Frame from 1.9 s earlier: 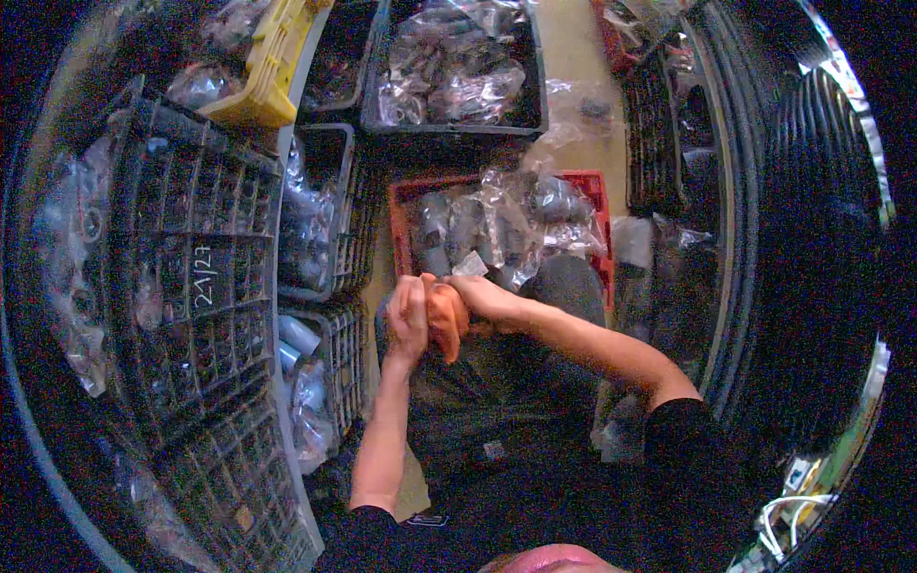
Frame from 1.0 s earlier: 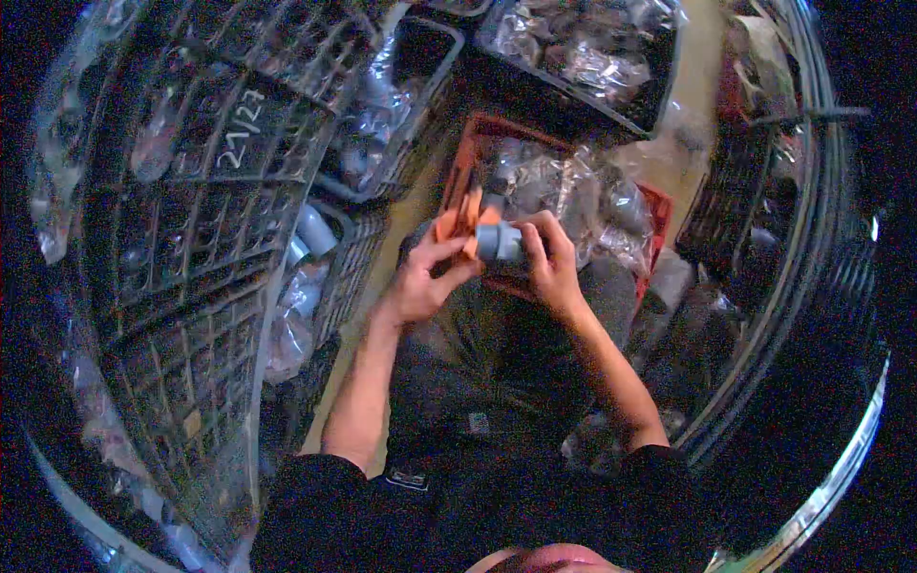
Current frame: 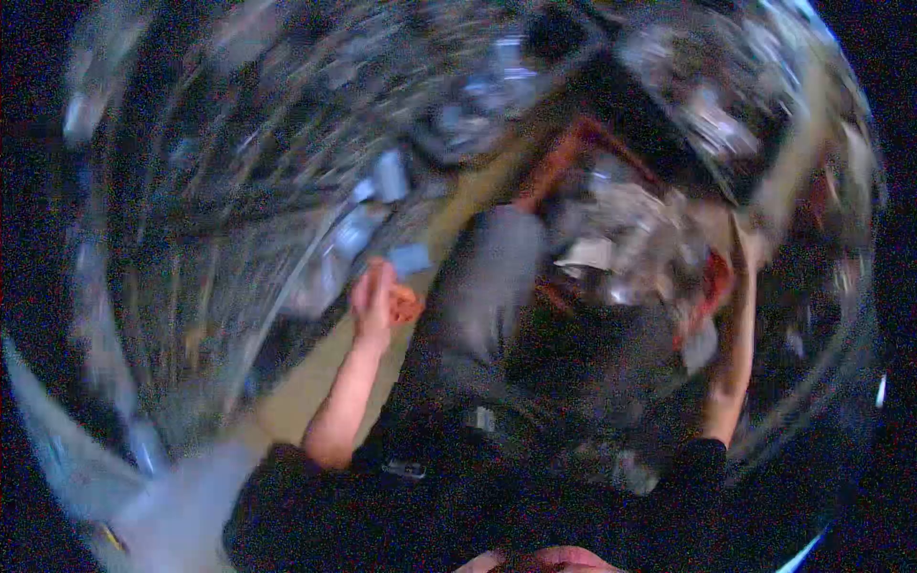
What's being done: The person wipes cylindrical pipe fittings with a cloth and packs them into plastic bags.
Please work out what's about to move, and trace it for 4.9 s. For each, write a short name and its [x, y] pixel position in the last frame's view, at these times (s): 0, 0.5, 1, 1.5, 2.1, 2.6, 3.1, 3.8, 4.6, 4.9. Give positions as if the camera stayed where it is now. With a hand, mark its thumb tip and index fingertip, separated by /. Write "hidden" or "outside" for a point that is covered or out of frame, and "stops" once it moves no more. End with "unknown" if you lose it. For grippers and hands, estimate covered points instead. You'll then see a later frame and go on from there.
orange cloth: [403, 302] [398, 303] [399, 294] [541, 254] [559, 168] [572, 306] hidden hidden [353, 447] [492, 419]
grey pipe fitting: [408, 259] [405, 255] [402, 251] [571, 209] [589, 152] [593, 165] stops
grey pipe fitting: hidden hidden hidden hidden hidden hidden hidden hidden [424, 487] [644, 392]
clear plastic bag: [709, 222] [730, 231] [759, 367] [637, 376] [623, 381] [636, 355] [562, 340] [496, 409] [738, 335] [792, 242]
left hand: [392, 269]/[397, 271] [405, 279]/[402, 277] [391, 268]/[394, 266] [527, 225]/[529, 211] [586, 138]/[574, 139] [558, 285]/[568, 276] [599, 371]/[643, 345] [467, 446]/[516, 407] [383, 406]/[366, 347] [516, 383]/[490, 328]
right hand: [746, 226]/[756, 232] [775, 260]/[779, 259] [783, 416]/[785, 410] [695, 415]/[689, 410] [659, 428]/[669, 420] [716, 405]/[722, 395] [490, 413]/[498, 401] [576, 421]/[588, 398] [703, 376]/[706, 381] [776, 278]/[778, 282]

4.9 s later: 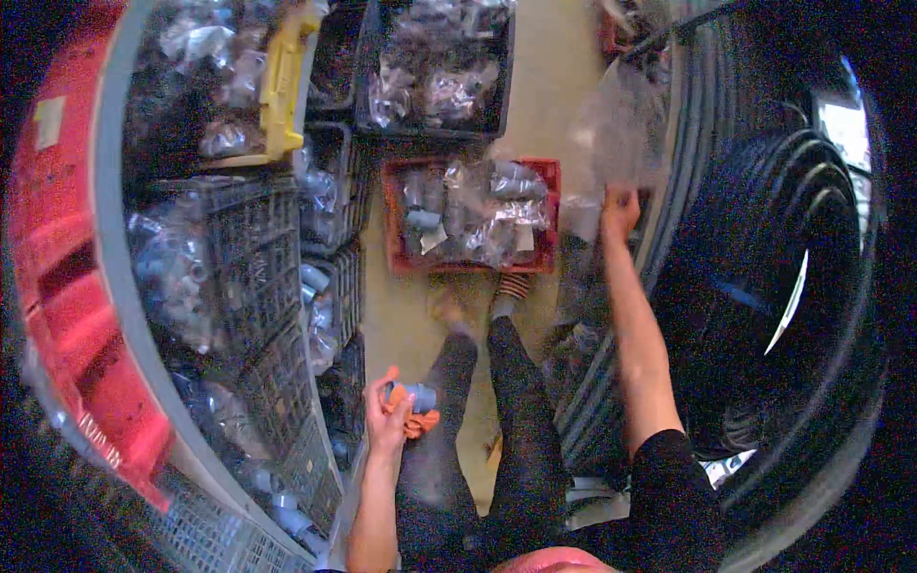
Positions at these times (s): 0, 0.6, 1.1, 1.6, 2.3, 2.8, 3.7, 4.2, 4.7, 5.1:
orange cloth: [413, 417] [387, 385] [382, 387] [394, 355] [386, 258] [386, 303] [387, 291] [383, 287] [386, 260] [452, 262]
grey pipe fitting: [423, 221] [423, 221] [423, 221] [423, 221] [519, 188] [532, 139] stops
grey pipe fitting: [414, 397] [400, 387] [391, 380] [405, 371] [372, 270] [368, 302] [367, 290] [363, 283] [367, 247] [451, 237]
clear plastic bag: [623, 129] [557, 84] [557, 84] [557, 84] [557, 84] [557, 84] [587, 55] [591, 91] [597, 166] [592, 187]
left hand: [411, 399]/[392, 381] [389, 368]/[395, 367] [380, 365]/[381, 366] [387, 357]/[392, 348] [352, 269]/[356, 249] [351, 311]/[343, 291] [350, 297]/[344, 279] [347, 292]/[341, 275] [350, 255]/[351, 236] [425, 246]/[423, 220]
right hand: [608, 186]/[616, 184] [506, 465]/[517, 470] [428, 459]/[450, 459] [432, 451]/[440, 452] [527, 192]/[535, 183] [533, 127]/[544, 123] [570, 99]/[574, 100] [596, 137]/[603, 129] [565, 209]/[571, 209] [528, 238]/[530, 219]

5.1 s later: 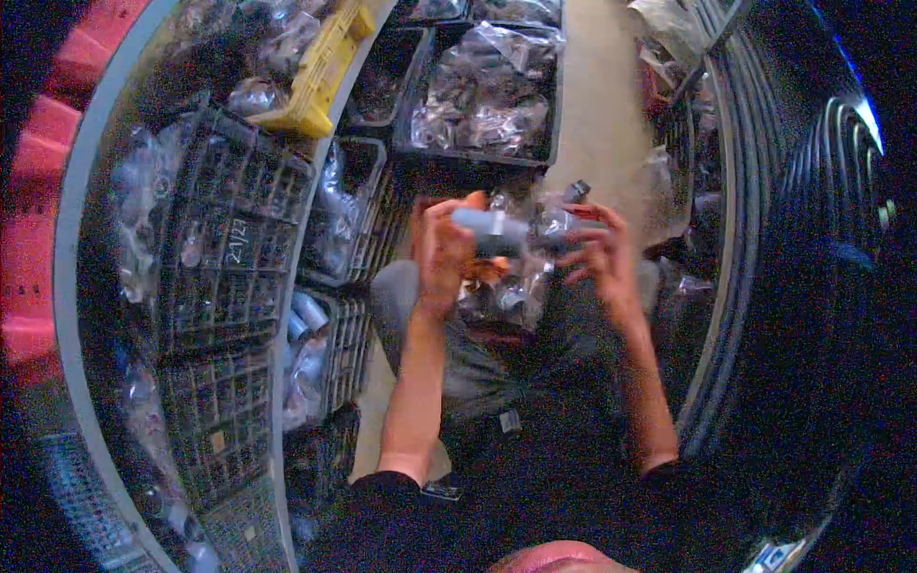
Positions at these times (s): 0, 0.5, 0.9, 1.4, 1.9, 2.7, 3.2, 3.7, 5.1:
orange cloth: [484, 268] [491, 241] [489, 269] [501, 303] [468, 270] [461, 318] [392, 309] [479, 261] [476, 291]
grey pipe fitting: [487, 229] [523, 243] [521, 262] [522, 254] [505, 257] [472, 283] [460, 299] hidden hidden
left hand: [448, 230]/[451, 206] [484, 256]/[477, 223] [491, 312]/[489, 296] [493, 297]/[475, 263] [500, 291]/[462, 262] [476, 308]/[383, 253] [371, 315]/[368, 281] [510, 301]/[522, 260] [473, 304]/[464, 295]
right hand: [592, 242]/[592, 221] [531, 224]/[511, 236] [543, 229]/[519, 256] [558, 227]/[526, 235] [533, 220]/[505, 260] [496, 295]/[478, 264] [502, 316]/[479, 274] [494, 288]/[472, 238] [579, 195]/[579, 190]

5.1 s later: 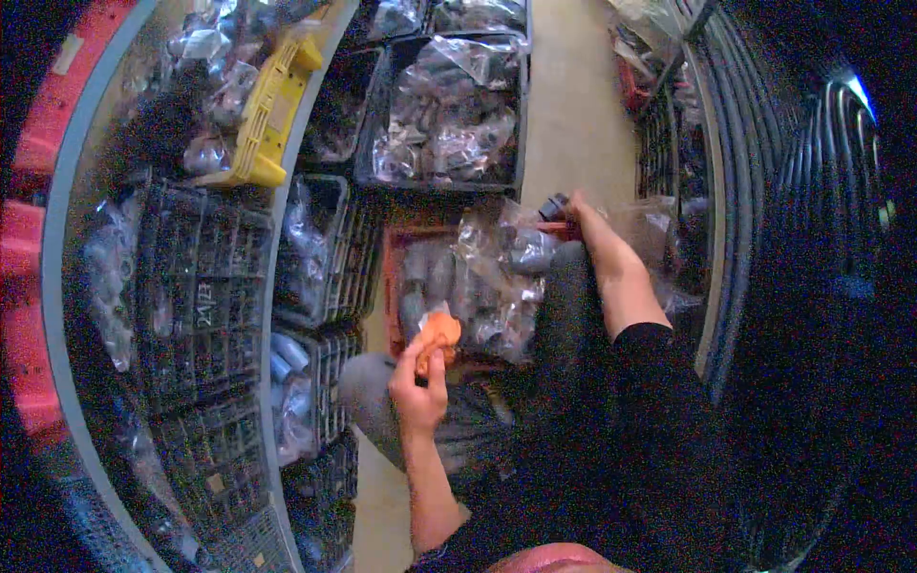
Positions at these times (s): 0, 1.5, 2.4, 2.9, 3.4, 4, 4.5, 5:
orange cloth: [438, 338] [439, 286] [405, 281] [377, 295] [413, 292] [400, 300] [493, 293] [478, 274]
clear plastic bag: [638, 232] [637, 242] [550, 129] [569, 110] stops
plastic bag full of fittings: [502, 279] [502, 279] [502, 279] [507, 299] [523, 298] [523, 290] [524, 310] [506, 307]
left hand: [436, 353]/[427, 343] [444, 282]/[437, 277] [402, 269]/[399, 275] [355, 271]/[363, 279] [393, 263]/[397, 273] [374, 272]/[381, 282] [515, 293]/[485, 263] [453, 279]/[439, 274]
right hand: [557, 209]/[558, 203] [646, 260]/[655, 256] [509, 126]/[509, 111] [534, 267]/[543, 268] [509, 247]/[505, 236] [513, 256]/[515, 216] [521, 256]/[509, 240] [499, 231]/[497, 218]

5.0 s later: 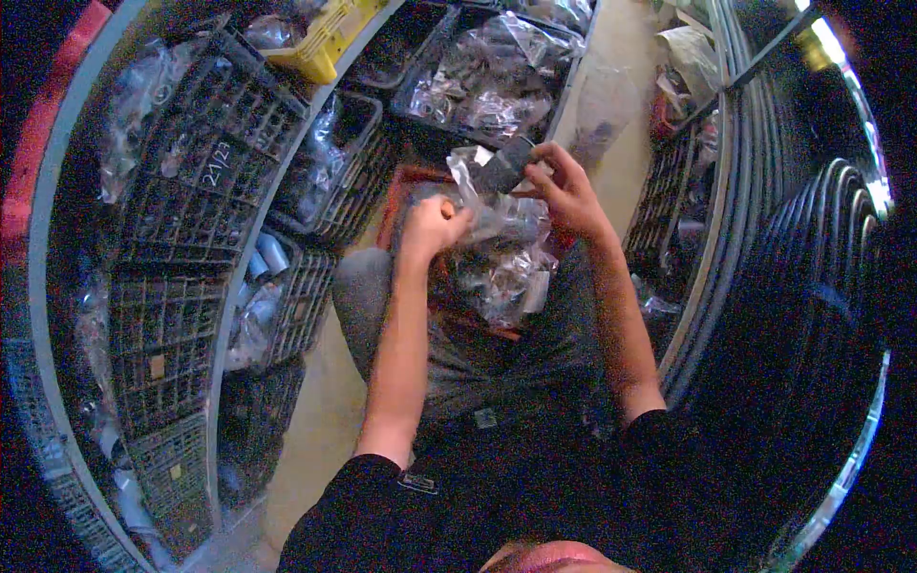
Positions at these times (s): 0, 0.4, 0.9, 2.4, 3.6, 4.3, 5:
orange cloth: [500, 202] [501, 164] [474, 153] [480, 160] [462, 189] [455, 227] [451, 208]
plastic bag full of fittings: [502, 258] [497, 265] [497, 265] [497, 265] [497, 265] [497, 265] [504, 226]
grey pipe fitting: [504, 166] [505, 167] [506, 169] [527, 176] [483, 219] [470, 200] [581, 201]
left hand: [463, 214]/[449, 209] [482, 192]/[487, 157] [488, 191]/[482, 152] [479, 197]/[481, 172] [477, 207]/[479, 169] [454, 203]/[455, 181] [476, 170]/[469, 163]
right hand: [528, 172]/[528, 162] [497, 183]/[507, 162] [509, 163]/[507, 154] [515, 185]/[509, 169] [504, 203]/[509, 188] [507, 207]/[499, 176] [575, 193]/[583, 178]

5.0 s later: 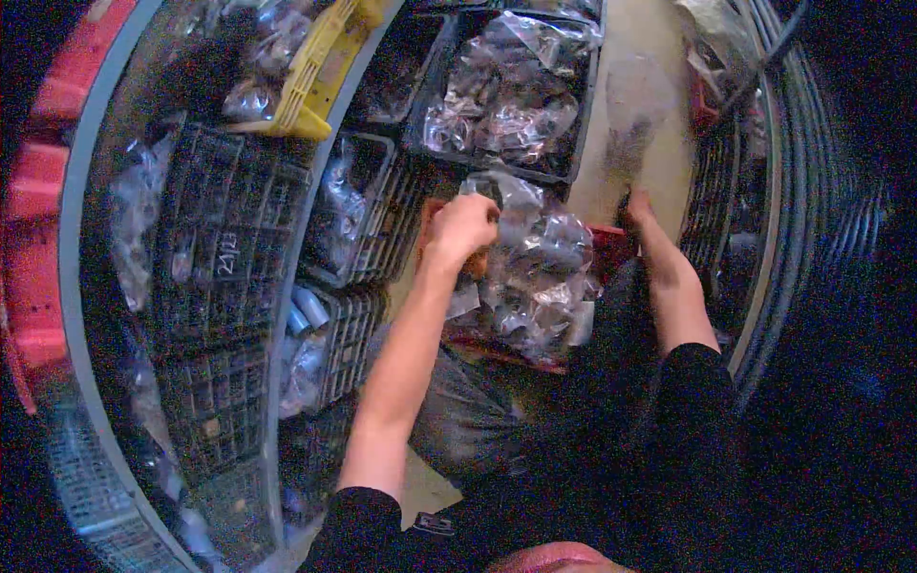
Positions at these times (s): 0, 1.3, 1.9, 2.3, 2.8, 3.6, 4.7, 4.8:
orange cloth: [474, 259] [455, 242] [450, 247] [408, 223] [477, 224] [447, 231] [453, 224] [448, 233]
plastic bag full of fittings: [537, 265] [522, 328] [522, 328] [522, 328] [522, 328] [522, 328] [525, 300] [527, 294]
grey pipe fitting: hidden [506, 233] [499, 245] [498, 223] [511, 224] [602, 172] [603, 215] [603, 215]
left hand: [496, 213]/[489, 204] [479, 259]/[447, 222] [467, 242]/[399, 184] [423, 215]/[400, 184] [477, 226]/[482, 189] [429, 202]/[444, 208] [452, 205]/[455, 199] [448, 214]/[451, 205]
right hand: [618, 201]/[625, 183] [508, 237]/[506, 218] [504, 252]/[505, 209] [506, 244]/[502, 205] [513, 258]/[523, 229] [589, 182]/[613, 161] [511, 219]/[508, 208] [525, 220]/[528, 215]

